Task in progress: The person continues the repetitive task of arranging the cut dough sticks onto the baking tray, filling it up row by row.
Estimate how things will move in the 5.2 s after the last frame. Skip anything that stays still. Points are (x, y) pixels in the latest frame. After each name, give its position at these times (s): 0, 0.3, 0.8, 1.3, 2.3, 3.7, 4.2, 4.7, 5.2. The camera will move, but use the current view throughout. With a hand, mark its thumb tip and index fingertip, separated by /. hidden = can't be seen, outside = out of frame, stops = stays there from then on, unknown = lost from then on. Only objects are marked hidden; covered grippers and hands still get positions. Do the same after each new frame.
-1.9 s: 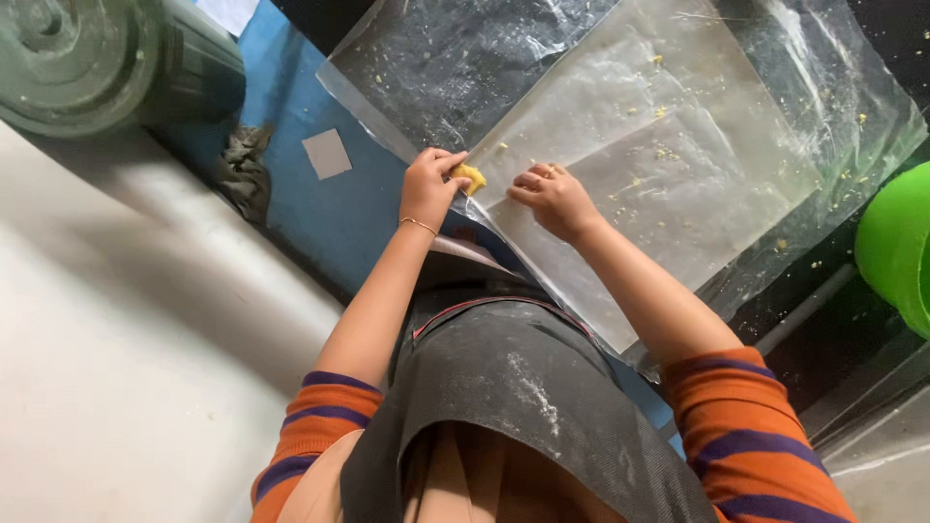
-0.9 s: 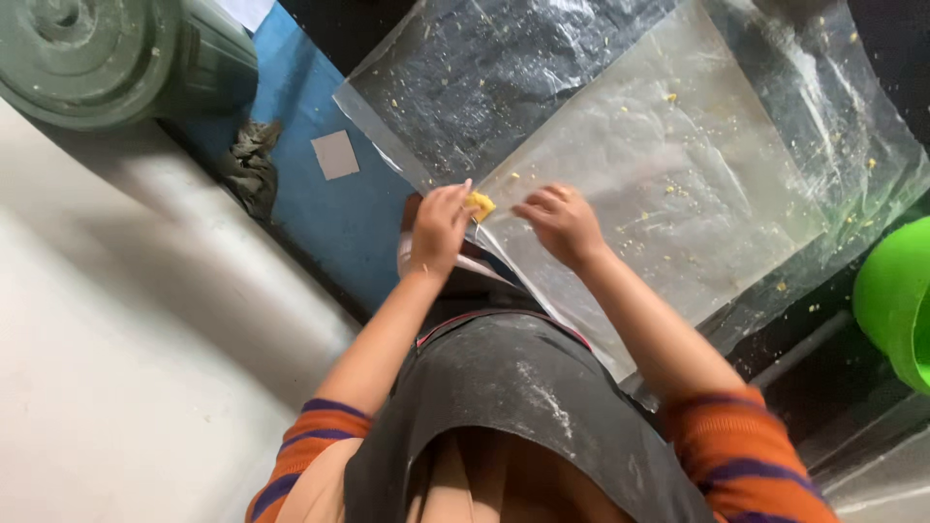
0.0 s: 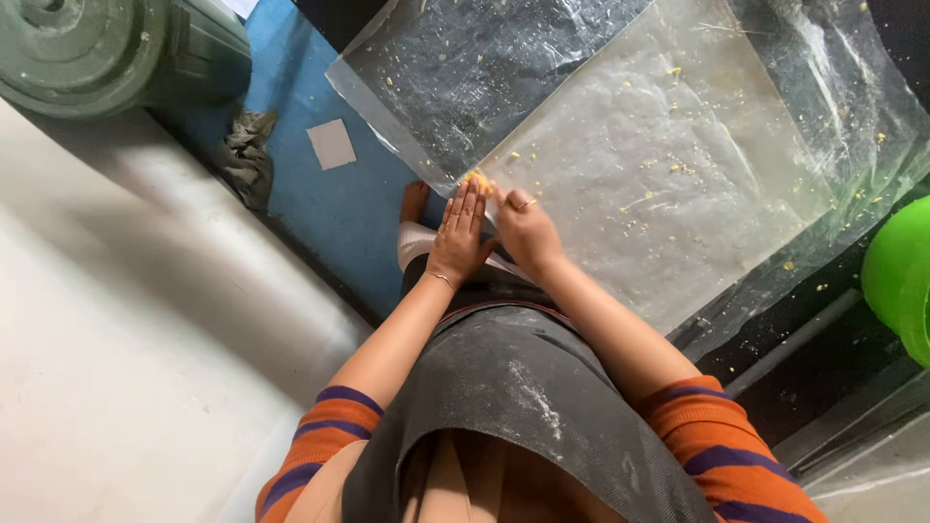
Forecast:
clear plastic ruler: hidden hidden (553, 265) (555, 268) (559, 273) (545, 259) (527, 252) stops
left hand: (505, 236)/(485, 190) (507, 235)/(485, 191) (468, 214)/(445, 180) (486, 216)/(462, 181) (519, 221)/(491, 174) (449, 183)/(452, 172) (457, 182)/(462, 177) (457, 189)/(463, 181) (458, 192)/(461, 182)
right hand: (507, 211)/(484, 190) (504, 210)/(494, 191) (507, 206)/(494, 186) (497, 210)/(483, 198) (513, 206)/(503, 180) (534, 243)/(534, 203) (504, 245)/(507, 217) stops

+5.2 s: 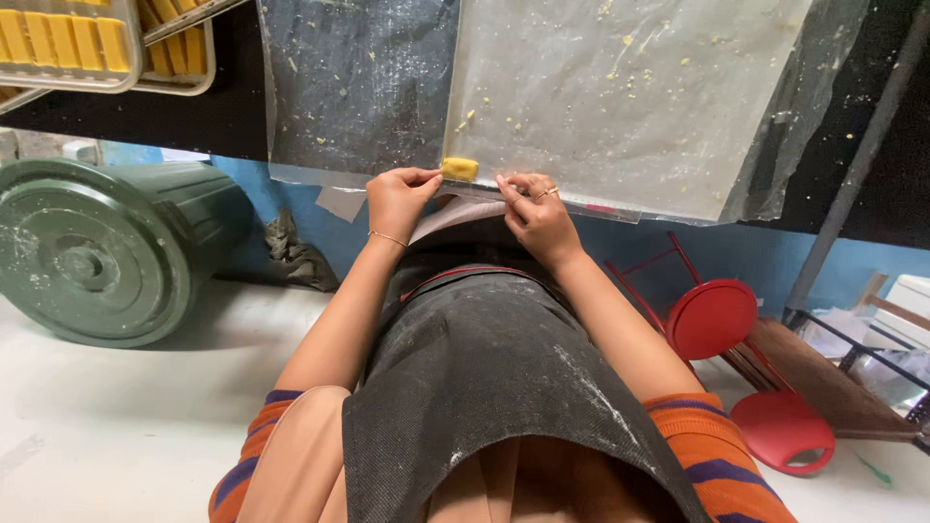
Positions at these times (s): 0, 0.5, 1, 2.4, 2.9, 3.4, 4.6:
clear plastic ruler: (541, 198) (541, 196) (542, 189) (611, 168) (568, 156) (556, 193) (618, 181)
left hand: (440, 183)/(437, 172) (439, 180)/(437, 173) (438, 177)/(436, 169) (459, 103)/(447, 52) (487, 190)/(426, 99) (481, 185)/(425, 96) (504, 116)/(473, 68)
right hand: (509, 204)/(496, 182) (509, 204)/(495, 182) (507, 199)/(495, 179) (590, 153)/(595, 123) (496, 148)/(472, 140) (476, 176)/(463, 165) (568, 132)/(561, 124)

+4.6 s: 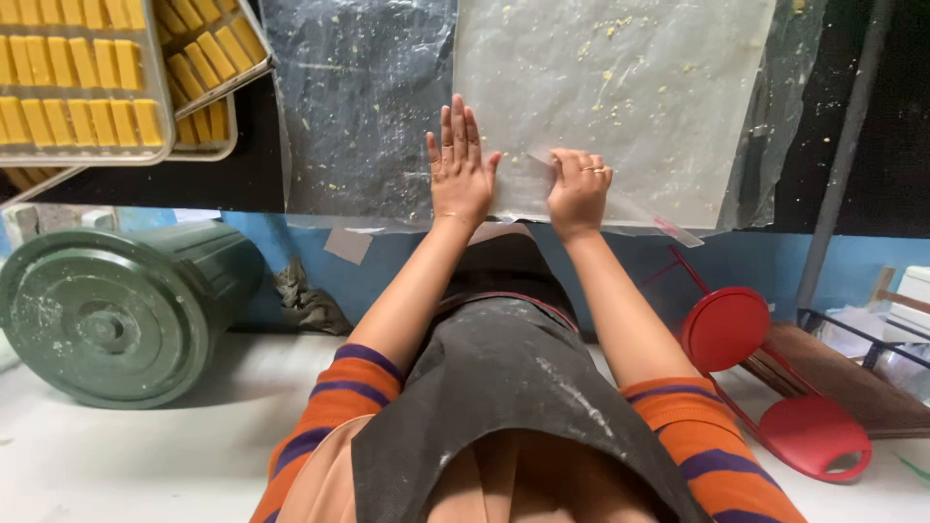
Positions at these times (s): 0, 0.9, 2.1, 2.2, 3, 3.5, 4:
clear plastic ruler: (613, 200) (553, 217) (549, 212) (550, 213) (593, 161) stops
left hand: (501, 152)/(468, 112) (436, 199)/(435, 198) (449, 210)/(443, 208) (449, 211)/(443, 208) (454, 202)/(436, 214) (474, 206)/(442, 210) (476, 240)/(469, 202)
right hand: (561, 160)/(554, 154) (481, 209)/(488, 200) (496, 223)/(504, 208) (498, 221)/(504, 206) (512, 205)/(506, 208) (490, 205)/(488, 207) (573, 166)/(566, 152)

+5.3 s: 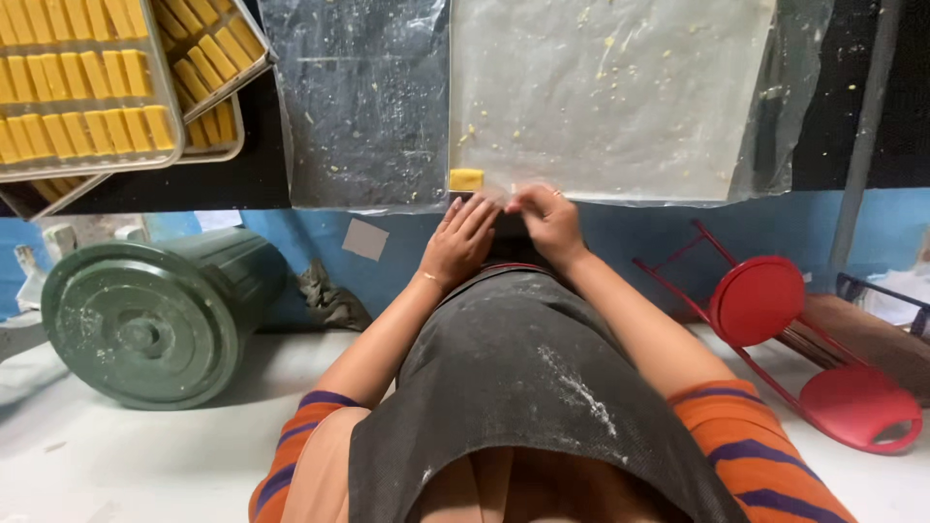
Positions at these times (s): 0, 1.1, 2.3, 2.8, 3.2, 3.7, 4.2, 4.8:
clear plastic ruler: (559, 218) (558, 195) (567, 185) (570, 191) (574, 167) (538, 84) (482, 72) (657, 63)
left hand: (495, 231)/(503, 209) (482, 233)/(476, 199) (492, 222)/(476, 183) (497, 231)/(476, 191) (487, 228)/(470, 187) (477, 212)/(472, 175) (479, 214)/(473, 176) (505, 138)/(477, 90)
right hand: (519, 205)/(510, 206) (497, 185)/(503, 181) (510, 173)/(485, 169) (510, 179)/(483, 178) (539, 150)/(522, 147) (515, 140)/(498, 151) (483, 145)/(480, 157) (601, 54)/(584, 49)

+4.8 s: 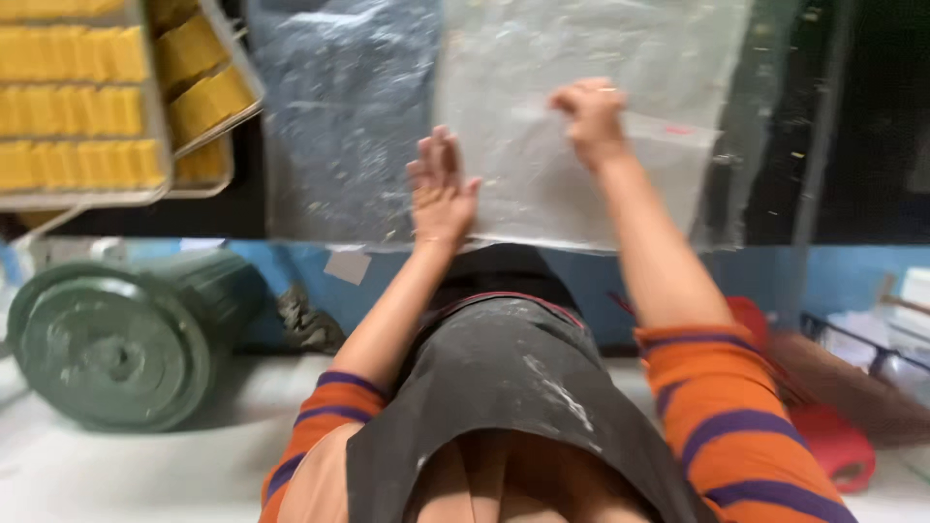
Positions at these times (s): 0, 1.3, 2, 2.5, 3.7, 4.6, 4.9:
clear plastic ruler: (618, 121) (784, 97) stops
black-handled knife: hidden (753, 157) (464, 235) (466, 235) (465, 236) (487, 227) (515, 157)
left hand: (477, 183)/(450, 139) (423, 231)/(430, 242) (423, 236)/(428, 242) (424, 233)/(429, 242) (424, 231)/(428, 243) (421, 227)/(425, 240) (435, 237)/(428, 242)
right hand: (565, 111)/(550, 106) (745, 173)/(753, 153) (487, 243)/(474, 228) (490, 242)/(479, 231) (489, 243)/(477, 234) (513, 235)/(514, 228) (530, 172)/(533, 159)

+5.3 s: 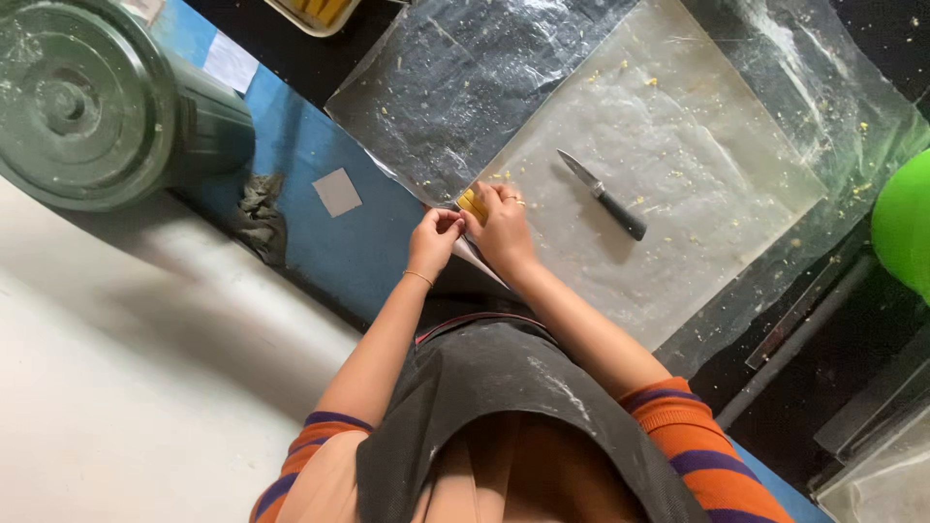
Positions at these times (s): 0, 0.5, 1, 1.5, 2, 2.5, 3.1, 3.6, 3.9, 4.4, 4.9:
yellow dough piece: (474, 202) (469, 201) (471, 202) (475, 200) (480, 191) outside outside outside outside outside outside
yellow dough stick: (468, 208) (464, 204) (466, 204) (470, 205) (484, 198) outside outside outside outside outside outside
left hand: (463, 222)/(461, 216) (465, 222)/(462, 215) (462, 223)/(462, 213) (419, 224)/(422, 220) (404, 223)/(406, 221) (291, 186)/(298, 189) (199, 83)/(210, 98) (198, 71)/(210, 84) (198, 67)/(209, 80) (197, 74)/(204, 80) (197, 68)/(202, 75)
right hand: (462, 216)/(478, 186) (461, 213)/(476, 194) (464, 213)/(470, 197) (475, 210)/(472, 194) (475, 193)/(477, 177) outside outside outside unknown

